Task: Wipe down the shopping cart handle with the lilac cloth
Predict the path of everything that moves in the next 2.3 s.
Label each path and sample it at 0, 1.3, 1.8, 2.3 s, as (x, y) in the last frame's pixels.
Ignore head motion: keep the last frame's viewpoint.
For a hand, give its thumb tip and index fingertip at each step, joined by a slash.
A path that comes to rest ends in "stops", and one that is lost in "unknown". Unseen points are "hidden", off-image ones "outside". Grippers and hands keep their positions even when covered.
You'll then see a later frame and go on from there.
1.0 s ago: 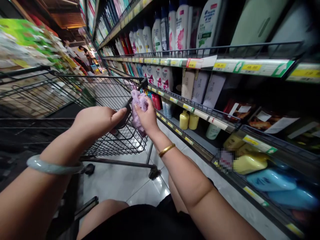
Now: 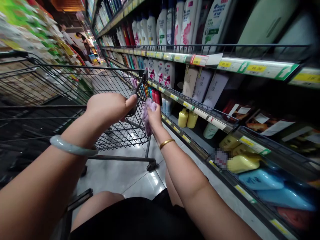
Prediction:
black wire shopping cart: (75, 103) (89, 102) (94, 113) (88, 101)
left hand: (138, 97)/(120, 117) (130, 119)/(110, 135) (126, 144)/(104, 162) (141, 116)/(121, 131)

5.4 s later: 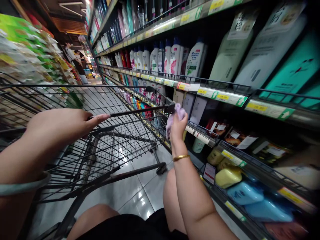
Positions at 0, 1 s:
lilac cloth: (174, 118) (164, 116)
right hand: (176, 113)/(179, 109) (165, 116)/(169, 111)

